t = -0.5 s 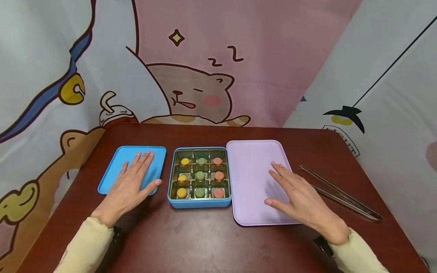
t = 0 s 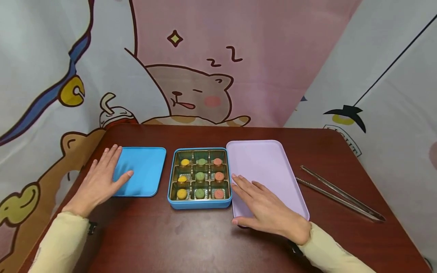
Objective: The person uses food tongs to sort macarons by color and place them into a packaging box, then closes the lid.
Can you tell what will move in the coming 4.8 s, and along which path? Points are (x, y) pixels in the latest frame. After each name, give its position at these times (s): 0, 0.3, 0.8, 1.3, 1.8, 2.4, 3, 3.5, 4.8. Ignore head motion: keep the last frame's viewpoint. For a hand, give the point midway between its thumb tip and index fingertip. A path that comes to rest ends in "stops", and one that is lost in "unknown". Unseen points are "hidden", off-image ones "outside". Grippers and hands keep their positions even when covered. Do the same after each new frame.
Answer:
blue square box lid: (135, 171) (135, 171) (135, 171) (134, 171) (134, 171) (135, 176) (132, 171) (132, 150) (196, 137)
left hand: (130, 160) (122, 163) (115, 168) (111, 171) (111, 167) (116, 158) (111, 149) (107, 134) (165, 129)
right hand: (237, 203) (233, 206) (232, 209) (232, 209) (233, 208) (233, 207) (234, 208) (233, 207) (250, 158)

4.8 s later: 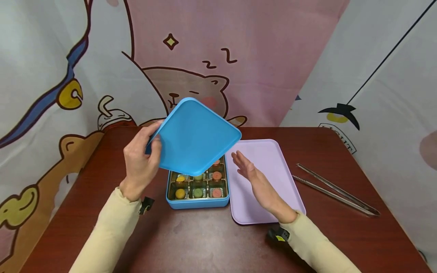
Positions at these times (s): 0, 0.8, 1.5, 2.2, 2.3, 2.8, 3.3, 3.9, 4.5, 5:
blue square box lid: (193, 136) (206, 140) (210, 133) (200, 150) (200, 151) (199, 161) (197, 170) (198, 173) stops
left hand: (163, 129) (179, 133) (177, 137) (168, 144) (170, 146) (174, 163) (175, 172) (177, 175) (178, 176) (185, 163)
right hand: (246, 156) (252, 149) (262, 140) (253, 150) (252, 151) (246, 158) (239, 165) (238, 165) (237, 167) (228, 170)

